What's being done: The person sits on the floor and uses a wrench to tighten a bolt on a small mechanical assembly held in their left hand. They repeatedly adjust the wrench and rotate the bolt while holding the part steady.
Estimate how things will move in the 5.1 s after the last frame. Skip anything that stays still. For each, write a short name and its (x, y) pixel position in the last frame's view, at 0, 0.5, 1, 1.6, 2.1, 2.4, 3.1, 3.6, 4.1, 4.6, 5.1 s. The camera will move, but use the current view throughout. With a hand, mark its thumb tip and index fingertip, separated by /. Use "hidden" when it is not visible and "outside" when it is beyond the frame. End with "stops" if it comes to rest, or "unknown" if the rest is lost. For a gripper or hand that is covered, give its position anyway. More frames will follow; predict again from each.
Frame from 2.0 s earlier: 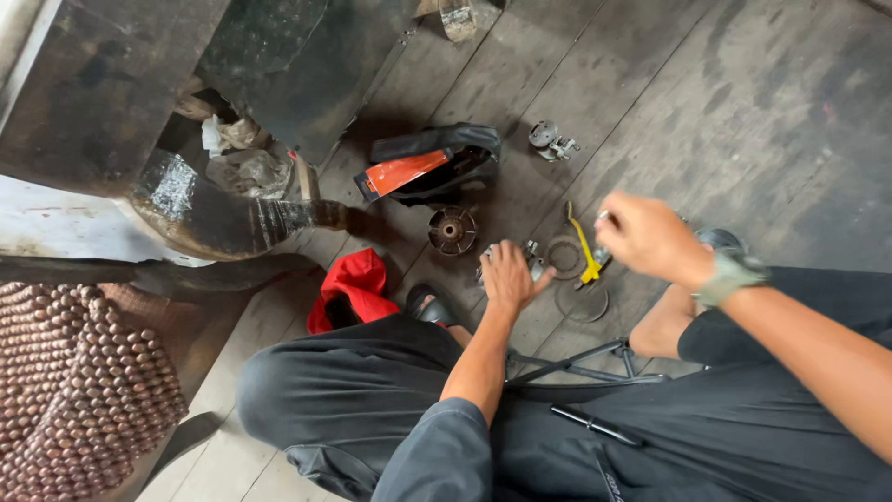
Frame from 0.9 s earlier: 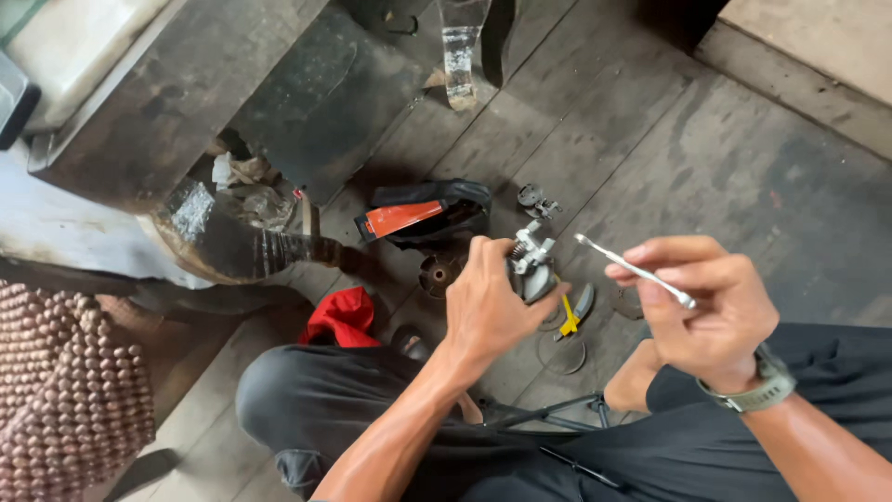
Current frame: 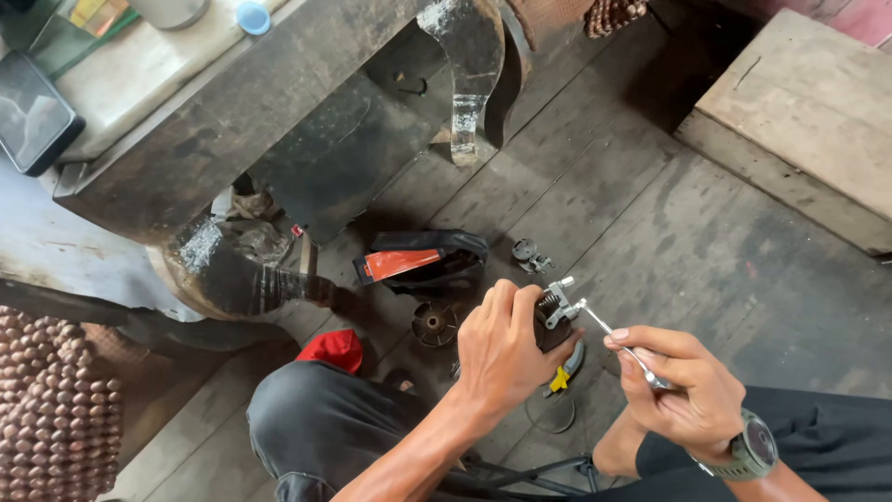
silver combination wrench: (622, 346) (629, 339) (633, 325) (627, 325) (645, 295) (660, 318) (616, 342) (606, 314) (640, 313) (661, 296) (649, 305)
metal assembly with spring and bolts: (553, 311) (560, 304) (573, 301) (553, 303) (541, 304) (542, 305) (549, 313) (544, 308) (547, 317) (560, 335) (568, 345)
left hand: (579, 325)/(533, 304) (582, 312)/(546, 292) (585, 303)/(559, 286) (586, 323)/(544, 288) (570, 322)/(530, 286) (570, 319)/(531, 287) (571, 314)/(538, 294) (562, 326)/(530, 292) (563, 320)/(535, 300) (562, 340)/(556, 319) (550, 349)/(558, 325)
right hand: (629, 359)/(645, 362) (625, 339)/(640, 344) (626, 325)/(618, 308) (629, 327)/(608, 313) (650, 305)/(646, 295) (656, 320)/(648, 308) (602, 345)/(609, 329) (595, 314)/(595, 305) (637, 318)/(646, 311) (686, 281)/(667, 296) (671, 274)/(653, 301)

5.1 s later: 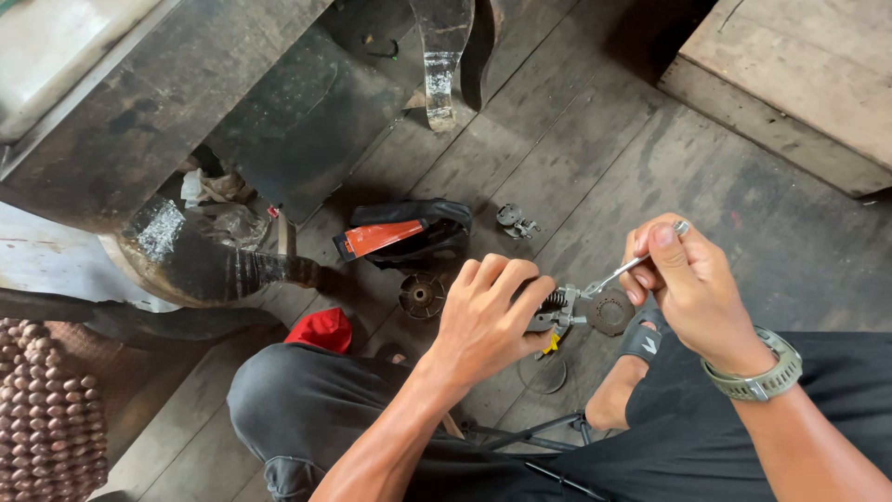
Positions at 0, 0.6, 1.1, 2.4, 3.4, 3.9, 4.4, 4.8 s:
silver combination wrench: (636, 261) (623, 269) (624, 272) (626, 262) (636, 252) (625, 256) (597, 300) (648, 276)
metal assembly with spring and bolts: (553, 308) (557, 310) (554, 315) (548, 311) (545, 305) (548, 305) (544, 298) (541, 294)
left hand: (536, 313)/(542, 288) (527, 302)/(553, 300) (535, 319)/(546, 303) (538, 318)/(540, 292) (550, 314)/(547, 282) (544, 311)/(555, 285) (544, 312)/(544, 272) (551, 305)/(541, 266)
right hand: (657, 227)/(640, 257) (631, 231)/(624, 271) (624, 248)/(617, 273) (638, 232)/(625, 259) (647, 228)/(627, 253) (632, 230)/(616, 258) (576, 298)/(571, 289) (645, 273)/(625, 275)

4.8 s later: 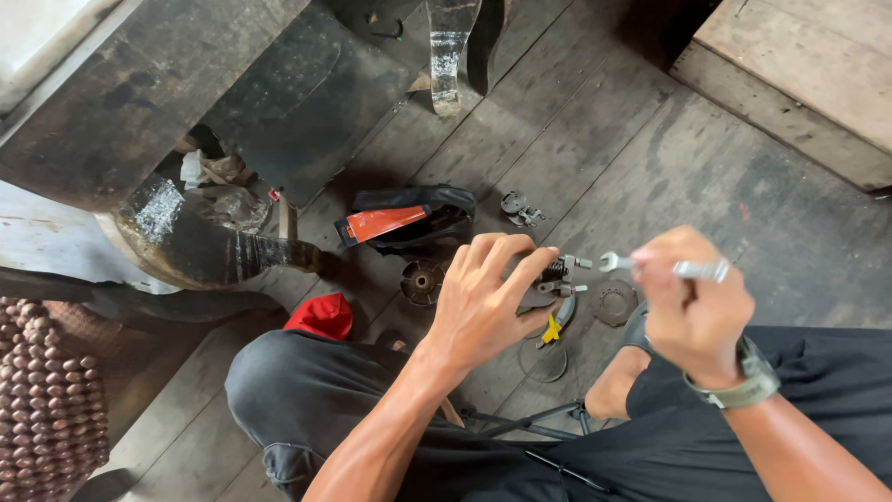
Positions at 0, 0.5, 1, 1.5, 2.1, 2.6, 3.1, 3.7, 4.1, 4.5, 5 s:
silver combination wrench: (661, 266) (635, 242) (605, 298) (656, 236) (638, 252) (658, 270) (643, 234) (640, 239) (595, 298) (656, 260) (642, 241)
right hand: (659, 263)/(637, 265) (644, 222)/(621, 243) (579, 298)/(576, 287) (665, 220)/(646, 238) (638, 243)/(619, 260) (656, 257)/(629, 266) (652, 218)/(630, 234) (647, 222)/(628, 245) (579, 299)/(577, 289) (669, 245)/(643, 263) (650, 224)/(630, 243)

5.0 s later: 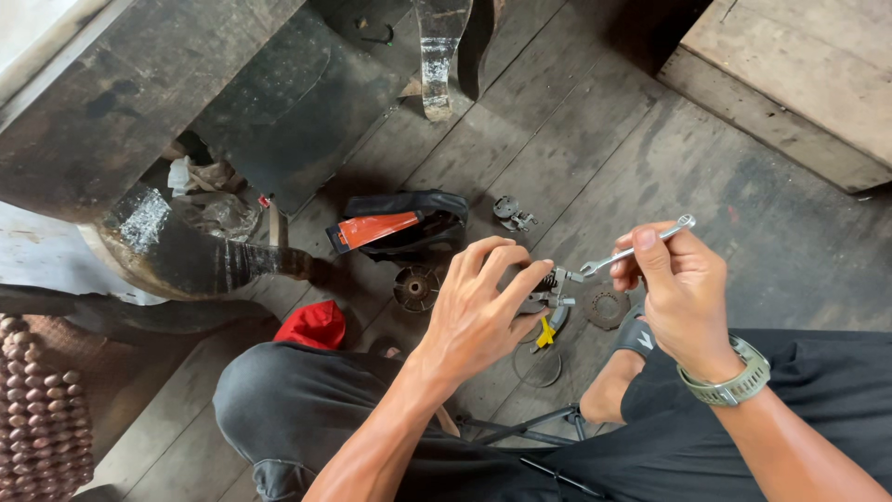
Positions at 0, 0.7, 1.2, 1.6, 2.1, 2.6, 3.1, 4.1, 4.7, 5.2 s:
silver combination wrench: (634, 248) (576, 325) (628, 250) (622, 257) (646, 284) (619, 249) (608, 284) (615, 252) (590, 328) (620, 252)
right hand: (642, 232)/(623, 250) (564, 336)/(554, 322) (637, 233)/(619, 248) (626, 241)/(609, 265) (634, 263)/(623, 276) (628, 225)/(606, 248) (592, 279)/(587, 285) (620, 231)/(600, 255) (577, 340)/(572, 325) (626, 231)/(608, 252)

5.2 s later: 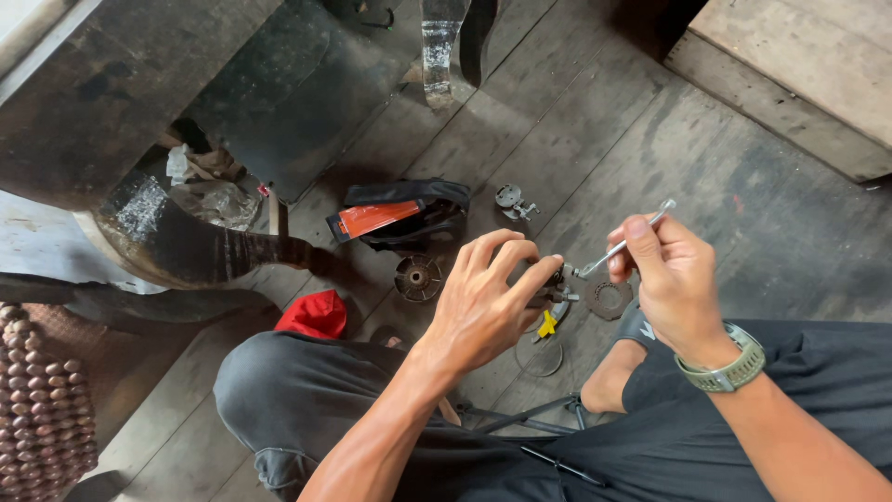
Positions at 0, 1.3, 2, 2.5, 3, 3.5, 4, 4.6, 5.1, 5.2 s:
silver combination wrench: (626, 241) (624, 244) (648, 261) (619, 244) (603, 341) (625, 245) (629, 261) (643, 240) (625, 250) (623, 266)
left hand: (538, 299)/(552, 264) (539, 301)/(549, 267) (539, 298)/(546, 265) (536, 302)/(551, 267) (520, 298)/(543, 260) (532, 297)/(551, 269) stops
right hand: (632, 220)/(613, 241) (630, 219)/(610, 243) (648, 243)/(633, 257) (623, 223)/(603, 247) (595, 363)/(586, 352) (630, 225)/(613, 249) (624, 242)/(608, 260) (657, 217)/(632, 238) (625, 230)/(608, 251) (608, 247)/(600, 260)

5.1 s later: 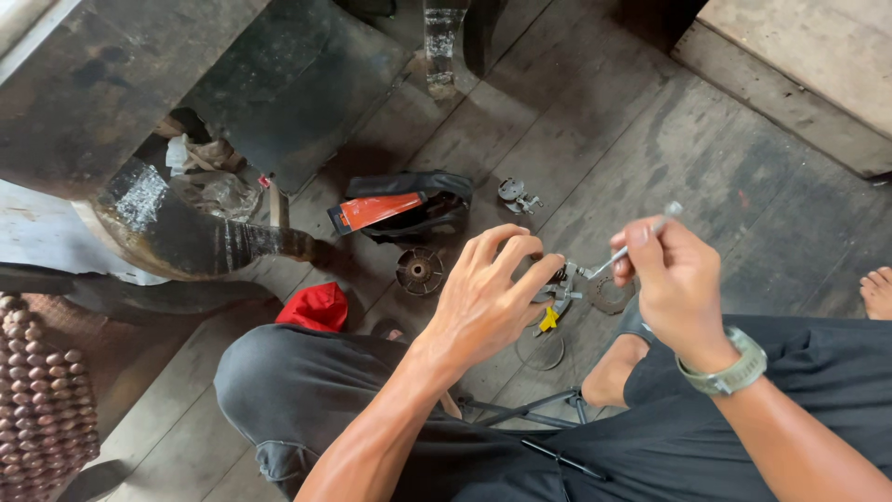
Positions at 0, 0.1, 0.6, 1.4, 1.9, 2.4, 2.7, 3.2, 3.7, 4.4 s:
silver combination wrench: (633, 244) (631, 261) (651, 260) (598, 314) (640, 238) (612, 289) (634, 293) (630, 239) (596, 288) (528, 319)
metal assembly with spring and bolts: (553, 283) (553, 282) (553, 281) (551, 279) (554, 280) (551, 278) (548, 276) (552, 283) (551, 278) (504, 284)
left hand: (541, 293)/(554, 263) (542, 293)/(553, 262) (546, 295)/(554, 260) (519, 291)/(552, 258) (544, 293)/(556, 260) (522, 282)/(553, 257) (515, 283)/(551, 254) (541, 290)/(556, 261) (532, 297)/(548, 261) (507, 295)/(495, 268)
right hand: (634, 223)/(615, 245) (616, 240)/(607, 254) (654, 244)/(636, 258) (585, 311)/(574, 305) (653, 216)/(633, 239) (593, 295)/(590, 286) (622, 292)/(619, 304) (635, 218)/(616, 241) (574, 289)/(576, 276) (528, 315)/(519, 311)

